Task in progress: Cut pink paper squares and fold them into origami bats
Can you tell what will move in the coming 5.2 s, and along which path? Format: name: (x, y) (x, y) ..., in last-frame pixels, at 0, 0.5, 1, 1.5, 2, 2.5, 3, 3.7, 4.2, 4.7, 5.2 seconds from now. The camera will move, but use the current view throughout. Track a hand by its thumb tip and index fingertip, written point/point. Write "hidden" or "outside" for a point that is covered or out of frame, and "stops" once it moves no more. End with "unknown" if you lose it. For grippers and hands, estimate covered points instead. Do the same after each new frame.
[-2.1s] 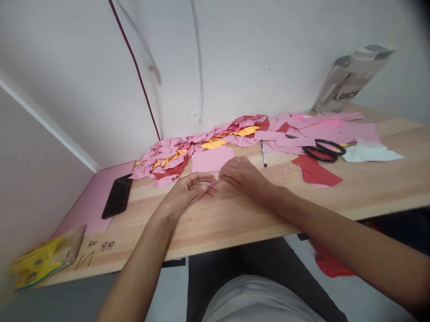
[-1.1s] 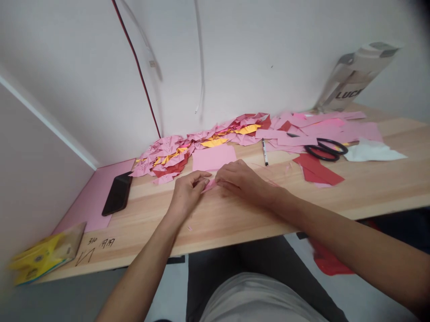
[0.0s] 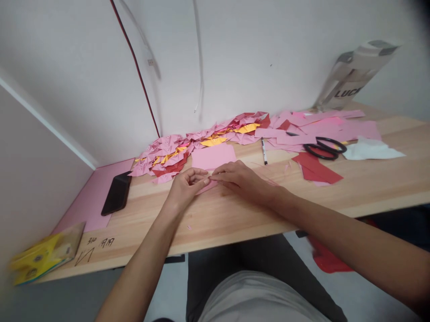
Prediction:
folded pink origami paper: (210, 183) (214, 182) (216, 185) stops
left hand: (210, 179)/(208, 175) (210, 181)/(213, 176) (210, 185)/(214, 181) (210, 186)/(216, 187) (215, 185)/(216, 186) (216, 185)/(216, 189) (215, 185)/(213, 188) stops
right hand: (219, 181)/(210, 181) (225, 178)/(218, 175) (225, 179)/(221, 184) (219, 181)/(222, 187) (218, 182)/(221, 184) (221, 183)/(225, 187) (223, 181)/(226, 186) (226, 181)/(222, 181) (228, 181)/(223, 180) (221, 179)/(224, 180) (226, 176)/(225, 179)

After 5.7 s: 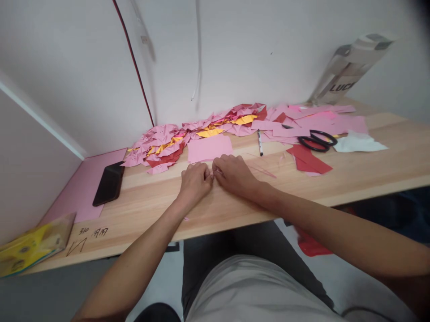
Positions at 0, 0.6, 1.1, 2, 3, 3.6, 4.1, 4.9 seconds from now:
right hand: (218, 170)/(217, 171) (220, 168)/(221, 170) (223, 170)/(218, 170) (226, 171)/(219, 170) (220, 172)/(219, 171) (226, 170)/(219, 169) (222, 171)/(217, 170) (220, 172)/(217, 170)

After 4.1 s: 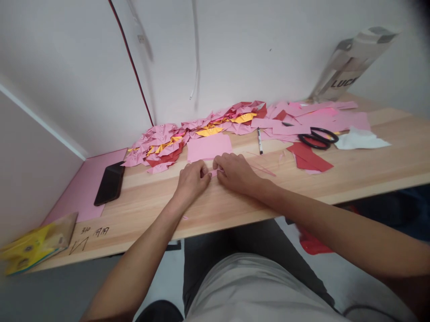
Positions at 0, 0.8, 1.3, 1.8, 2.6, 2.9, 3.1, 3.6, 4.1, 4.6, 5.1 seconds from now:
folded pink origami paper: (214, 173) (214, 172) (215, 172) (215, 172) (215, 172) (214, 172) (215, 169) (214, 172) (213, 177) (207, 173) (198, 154)
left hand: (208, 174)/(206, 177) (210, 174)/(208, 176) (210, 174)/(207, 176) (209, 174)/(207, 177) (209, 174)/(208, 176) (210, 176)/(209, 178) (209, 172)/(209, 175) (211, 171)/(211, 173) (212, 173)/(213, 177) (210, 167)/(210, 170) (197, 153)/(194, 154)
right hand: (222, 170)/(217, 169) (220, 171)/(217, 169) (221, 169)/(217, 169) (223, 169)/(217, 169) (224, 169)/(218, 169) (222, 170)/(218, 171) (220, 170)/(219, 171) (222, 167)/(220, 172) (218, 169)/(220, 175) (213, 157)/(212, 157) (208, 161)/(203, 157)

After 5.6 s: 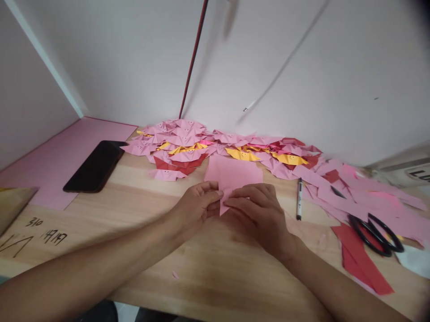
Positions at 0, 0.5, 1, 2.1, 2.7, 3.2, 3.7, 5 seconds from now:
folded pink origami paper: (226, 197) (228, 195) (230, 197) (233, 196) (245, 193) (248, 194) (248, 194) (252, 201)
left hand: (227, 193)/(223, 189) (230, 199)/(236, 199) (236, 205)/(239, 196) (236, 206)/(238, 200) (245, 212)/(240, 203) (248, 214)/(243, 223) (244, 212)/(241, 222) (236, 208)/(232, 224)
right hand: (233, 205)/(227, 204) (233, 198)/(235, 204) (232, 198)/(236, 205) (235, 195)/(241, 195) (237, 196)/(240, 204) (240, 195)/(242, 204) (241, 192)/(247, 210) (238, 200)/(243, 216)

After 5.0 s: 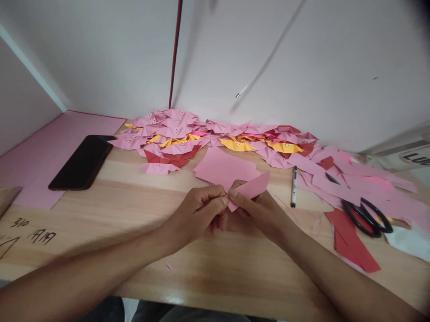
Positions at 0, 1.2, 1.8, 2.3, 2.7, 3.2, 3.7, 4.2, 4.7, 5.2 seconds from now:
folded pink origami paper: (245, 191) (247, 192) (246, 196) (240, 192) (244, 199) (246, 221) (245, 218) (244, 211) (241, 218) (240, 217)
left hand: (228, 199)/(225, 215) (234, 206)/(230, 222) (233, 198)/(226, 214) (232, 195)/(224, 209) (240, 205)/(230, 216) (247, 217)/(242, 233) (245, 215)/(238, 231) (232, 207)/(227, 222) (239, 213)/(233, 225) (233, 209)/(226, 225)
right hand: (231, 191)/(236, 207) (232, 189)/(241, 210) (233, 189)/(236, 211) (237, 186)/(245, 204) (234, 195)/(239, 216) (251, 211)/(257, 231) (253, 208)/(256, 226) (267, 202)/(258, 214) (247, 212)/(247, 224) (249, 210)/(254, 224)

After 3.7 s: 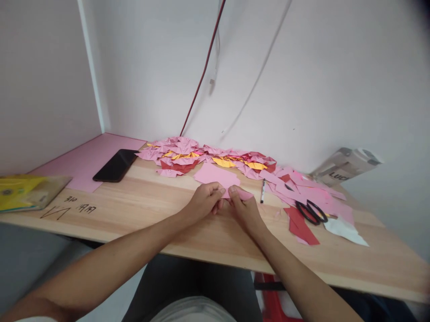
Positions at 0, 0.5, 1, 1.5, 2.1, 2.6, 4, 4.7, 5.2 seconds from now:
folded pink origami paper: (226, 194) (226, 192) (225, 196) (224, 195) (225, 204) (224, 199) (218, 192) stops
left hand: (226, 189)/(222, 201) (219, 188)/(216, 198) (223, 192)/(220, 201) (219, 188)/(215, 197) (221, 195)/(216, 203) (220, 190)/(217, 198) (216, 182)/(215, 186) (221, 188)/(218, 180) (223, 188)/(221, 184)
right hand: (231, 188)/(233, 202) (239, 185)/(235, 195) (228, 193)/(229, 203) (229, 192)/(233, 203) (225, 197)/(226, 205) (228, 196)/(234, 206) (225, 198)/(222, 194) (226, 196)/(226, 201) (228, 192)/(230, 197)

